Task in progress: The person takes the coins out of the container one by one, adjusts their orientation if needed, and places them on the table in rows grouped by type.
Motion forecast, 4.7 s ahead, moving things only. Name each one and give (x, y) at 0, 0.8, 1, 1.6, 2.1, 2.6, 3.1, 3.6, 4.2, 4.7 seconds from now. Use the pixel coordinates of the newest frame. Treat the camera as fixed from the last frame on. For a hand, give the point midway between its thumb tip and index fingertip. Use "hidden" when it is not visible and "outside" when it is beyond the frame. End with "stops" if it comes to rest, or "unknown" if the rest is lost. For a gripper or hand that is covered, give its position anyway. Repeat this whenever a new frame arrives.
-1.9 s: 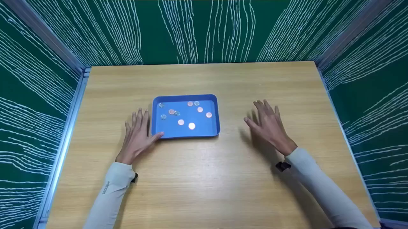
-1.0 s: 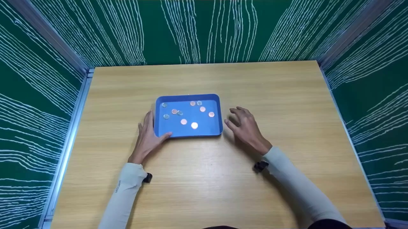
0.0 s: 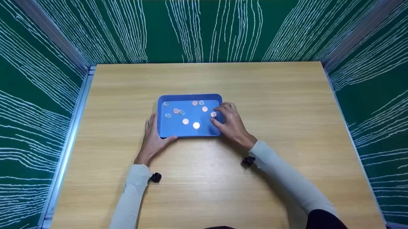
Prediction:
copper coin: (186, 122) (186, 122) (186, 122) (186, 122) (186, 122) (186, 122) (185, 122) (186, 122) (189, 118) (198, 113)
right hand: (220, 113) (212, 111) (208, 112) (198, 118) (194, 119) (193, 120) (193, 121) (193, 121) (196, 117) (207, 112)

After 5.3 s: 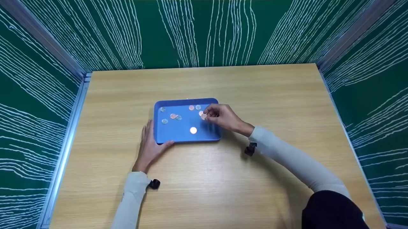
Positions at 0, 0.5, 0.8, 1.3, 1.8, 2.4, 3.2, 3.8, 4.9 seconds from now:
copper coin: (204, 116) (211, 118) (216, 119) (223, 120) (232, 118) (237, 114) (237, 114) (237, 113) hidden
right hand: (213, 116) (220, 118) (224, 118) (232, 119) (241, 116) (244, 113) (246, 113) (246, 112) (234, 116)

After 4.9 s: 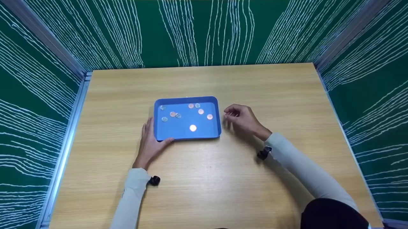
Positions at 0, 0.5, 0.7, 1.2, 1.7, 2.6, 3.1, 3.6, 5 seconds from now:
silver coin: (193, 128) (193, 128) (193, 128) (193, 128) (193, 128) (193, 128) (193, 128) (193, 128) (203, 121)
right hand: (233, 114) (225, 117) (221, 119) (212, 121) (206, 121) (200, 125) (200, 127) (201, 128) (210, 120)

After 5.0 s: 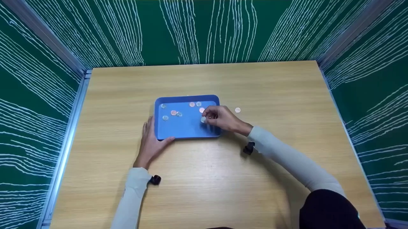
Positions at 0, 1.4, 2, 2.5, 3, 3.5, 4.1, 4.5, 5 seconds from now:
silver coin: (204, 120) (229, 117) (237, 119) (239, 117) (239, 117) (238, 118) (238, 118) hidden hidden
right hand: (211, 119) (239, 116) (245, 118) (247, 116) (247, 116) (248, 117) (245, 114) (239, 111) (232, 109)

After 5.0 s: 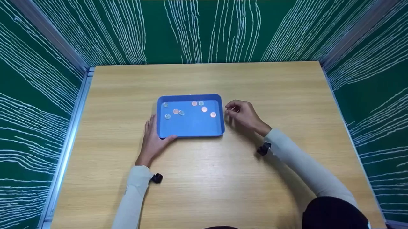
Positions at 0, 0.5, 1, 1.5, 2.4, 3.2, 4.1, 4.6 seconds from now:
right hand: (234, 109) (227, 107) (218, 107) (211, 108) (201, 109) (193, 112) (189, 112) (189, 112)

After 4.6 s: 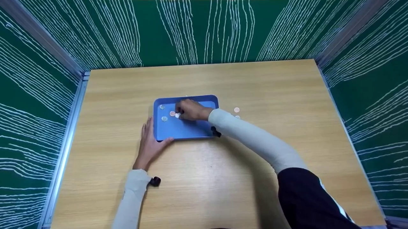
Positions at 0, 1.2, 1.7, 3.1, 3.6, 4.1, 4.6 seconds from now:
silver coin: (178, 115) (180, 114) (187, 115) (217, 110) (230, 108) (238, 110) (243, 116)
right hand: (186, 114) (189, 112) (195, 114) (227, 107) (240, 107) (248, 109) (252, 115)

